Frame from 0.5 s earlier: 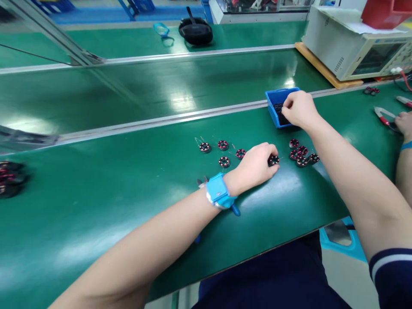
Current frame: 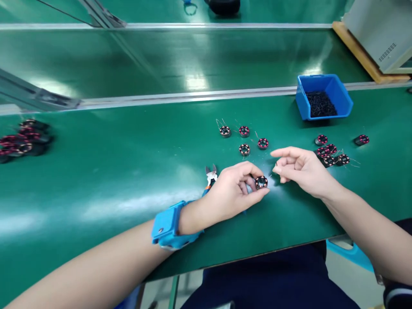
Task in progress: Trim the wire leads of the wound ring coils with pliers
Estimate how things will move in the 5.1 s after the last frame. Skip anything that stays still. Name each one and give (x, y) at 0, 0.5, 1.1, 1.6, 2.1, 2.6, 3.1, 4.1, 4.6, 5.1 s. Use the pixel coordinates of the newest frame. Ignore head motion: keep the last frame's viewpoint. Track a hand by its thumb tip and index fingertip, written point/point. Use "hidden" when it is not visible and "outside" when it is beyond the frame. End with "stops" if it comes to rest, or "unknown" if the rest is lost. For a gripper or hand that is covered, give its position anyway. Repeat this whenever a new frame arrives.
copper-wound ring coil: (261, 182) (261, 179) (260, 180) (262, 180) (263, 182) (261, 182) (250, 163) (244, 158) stops
left hand: (267, 191)/(263, 180) (268, 190)/(263, 182) (269, 190)/(263, 182) (268, 190)/(265, 182) (268, 190)/(267, 183) (267, 187)/(265, 183) (257, 173)/(255, 160) (270, 197)/(272, 187) (268, 195)/(269, 191) (267, 195)/(269, 192)
right hand: (272, 171)/(273, 160) (268, 168)/(270, 167) (265, 172)/(269, 172) (276, 176)/(268, 179) (271, 179)/(266, 184) (272, 182)/(260, 182) (310, 131)/(302, 119) (312, 119)/(310, 119) (292, 187)/(292, 191) (292, 187)/(291, 191)

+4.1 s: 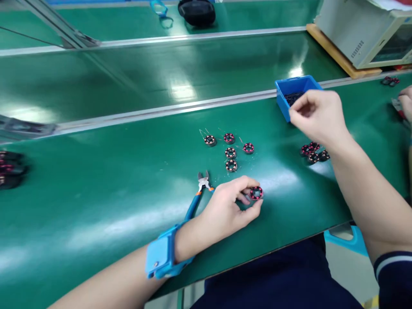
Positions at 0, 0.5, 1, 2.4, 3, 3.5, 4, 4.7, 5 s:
red-wound ring coil: (256, 193) (255, 193) (255, 194) (256, 194) (256, 194) (257, 194) (250, 184) (240, 170) (240, 170)
red-wound ring coil: hidden hidden hidden hidden hidden hidden hidden (260, 200) (255, 193)
left hand: (260, 202)/(261, 192) (258, 199)/(258, 196) (257, 200)/(259, 196) (257, 200)/(258, 197) (259, 200)/(259, 197) (261, 198)/(258, 196) (296, 165)/(298, 144) (272, 208)/(266, 197) (268, 201)/(263, 192)
right hand: (292, 121)/(291, 122) (281, 188)/(280, 192) (281, 189)/(280, 193) (278, 190)/(277, 196) (268, 190)/(266, 196) (265, 195)/(260, 199) (304, 111)/(303, 105) (301, 104)/(299, 107) (265, 176)/(270, 181)

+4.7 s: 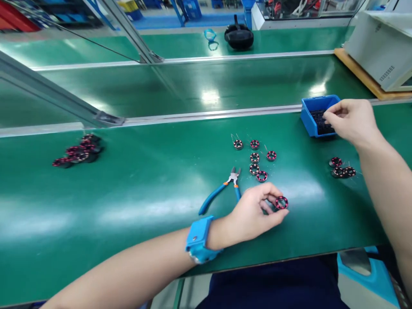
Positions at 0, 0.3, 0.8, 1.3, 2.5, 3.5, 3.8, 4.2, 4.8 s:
red-wound ring coil: (281, 203) (277, 195) (278, 198) (278, 198) (280, 201) hidden hidden (264, 180) (264, 180)
copper-wound ring coil: hidden hidden hidden hidden hidden (300, 195) (294, 197) (287, 200) (289, 202)
left hand: (290, 214)/(284, 202) (287, 206)/(282, 197) (289, 209)/(276, 202) (288, 210)/(277, 203) (287, 212)/(280, 208) (307, 203)/(316, 176) (285, 211)/(315, 199) (290, 208)/(292, 202) (294, 208)/(286, 206)
right hand: (324, 119)/(322, 122) (286, 182)/(290, 187) (286, 189)/(291, 193) (284, 193)/(289, 196) (289, 207)/(276, 207) (364, 141)/(364, 142) (352, 143)/(353, 144) (307, 174)/(307, 173) (302, 194)/(302, 195)

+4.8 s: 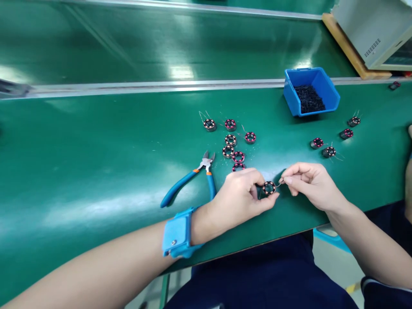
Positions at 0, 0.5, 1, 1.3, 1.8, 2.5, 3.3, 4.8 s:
copper-wound ring coil: (268, 188) (269, 188) (269, 188) (268, 188) (270, 190) (269, 181) (248, 145) (248, 145)
red-wound ring coil: (317, 143) (317, 143) (317, 143) (317, 143) (317, 143) (317, 143) (265, 169) (250, 184)
left hand: (273, 194)/(266, 192) (274, 194)/(265, 193) (274, 194)/(264, 193) (274, 193)/(263, 194) (274, 195)/(266, 195) (271, 187)/(262, 186) (269, 181)/(268, 159) (254, 195)/(253, 185)
right hand: (283, 180)/(282, 180) (281, 181)/(282, 182) (279, 183)/(282, 186) (279, 186)/(277, 187) (281, 189)/(275, 190) (300, 179)/(294, 165) (307, 109)/(307, 97) (298, 103)/(299, 102)

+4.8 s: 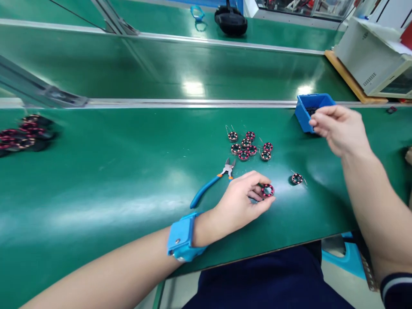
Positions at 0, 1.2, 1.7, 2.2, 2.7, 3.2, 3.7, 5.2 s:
red-wound ring coil: (267, 190) (268, 193) (268, 193) (268, 197) (241, 168) stops
copper-wound ring coil: (296, 179) (296, 179) (296, 179) (296, 179) (296, 179) (296, 179) (281, 177) (280, 179)
left hand: (272, 200)/(271, 190) (273, 199)/(268, 195) (274, 202)/(272, 196) (274, 201)/(271, 197) (293, 191)/(295, 166) (292, 197)/(283, 174) (280, 186)/(280, 181) (281, 186)/(281, 184)
right hand: (310, 122)/(311, 122) (273, 191)/(273, 184) (279, 190)/(271, 193) (278, 199)/(265, 195) (323, 135)/(326, 138) (294, 162)/(298, 159) (287, 167)/(290, 165) (288, 177)/(284, 181)

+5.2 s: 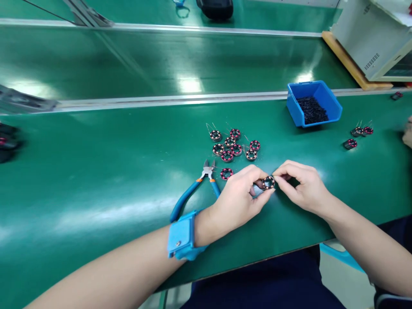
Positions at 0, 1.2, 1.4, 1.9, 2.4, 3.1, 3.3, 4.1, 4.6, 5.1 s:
copper-wound ring coil: (268, 182) (244, 159) (244, 159) (244, 159) (244, 159) (244, 159) (244, 159) (244, 159) (244, 159) hidden
copper-wound ring coil: (357, 131) (318, 150) (289, 166) (285, 167) (261, 186) (258, 188) (258, 187) (259, 189) (261, 193) (254, 184)
left hand: (271, 189)/(270, 187) (282, 213)/(285, 180) (276, 191)/(279, 165) (285, 177)/(286, 163) (267, 195)/(264, 184) (268, 195)/(259, 189) (268, 195)/(259, 189) (268, 197)/(259, 191) (268, 200)/(262, 196) (264, 190)/(262, 171)
right hand: (278, 179)/(274, 184) (324, 142)/(324, 131) (320, 120)/(320, 109) (308, 114)/(309, 113) (314, 104)/(314, 101) (274, 178)/(275, 174) (272, 180)/(273, 178) (276, 188)/(268, 179) (272, 191)/(265, 194) (309, 159)/(307, 153)

